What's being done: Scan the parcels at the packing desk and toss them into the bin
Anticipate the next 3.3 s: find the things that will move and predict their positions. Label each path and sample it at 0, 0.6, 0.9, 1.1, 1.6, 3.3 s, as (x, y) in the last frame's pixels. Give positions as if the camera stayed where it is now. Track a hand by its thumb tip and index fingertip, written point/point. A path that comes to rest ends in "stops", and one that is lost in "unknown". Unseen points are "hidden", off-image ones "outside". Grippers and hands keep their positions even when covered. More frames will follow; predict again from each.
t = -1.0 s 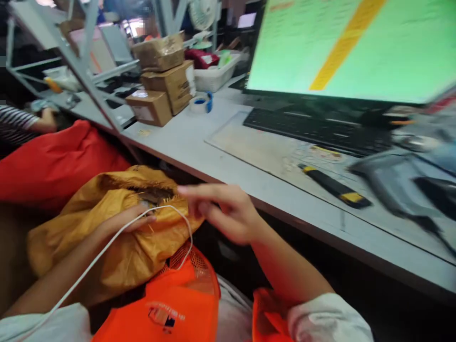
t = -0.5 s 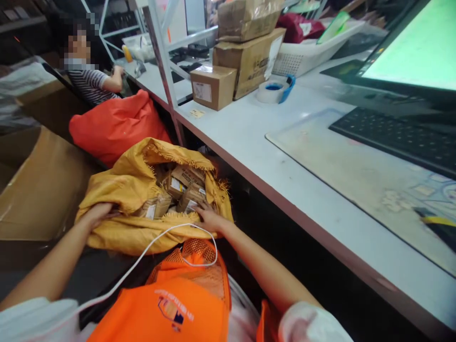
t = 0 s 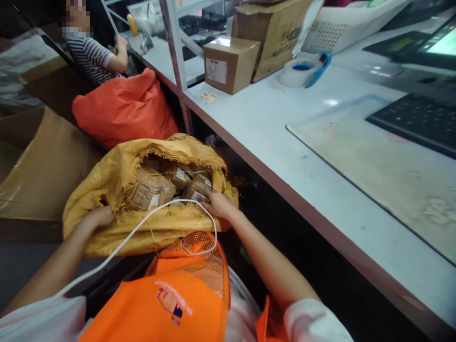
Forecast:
yellow woven sack: (146, 198) (143, 197) (143, 196) (135, 193) (135, 193) (184, 161)
flat taped cardboard parcel with white label: (197, 189) (196, 191) (198, 180) (208, 168) (210, 187) (266, 123)
left hand: (123, 208)/(116, 215) (214, 266)/(221, 249) (199, 216)/(206, 213) (165, 156)/(173, 159) (192, 179)/(190, 158) (165, 145)/(181, 128)
right hand: (200, 203)/(200, 193) (203, 201)/(207, 184) (203, 188)/(206, 168) (216, 172)/(228, 156) (241, 181)/(234, 175) (353, 65)/(354, 65)

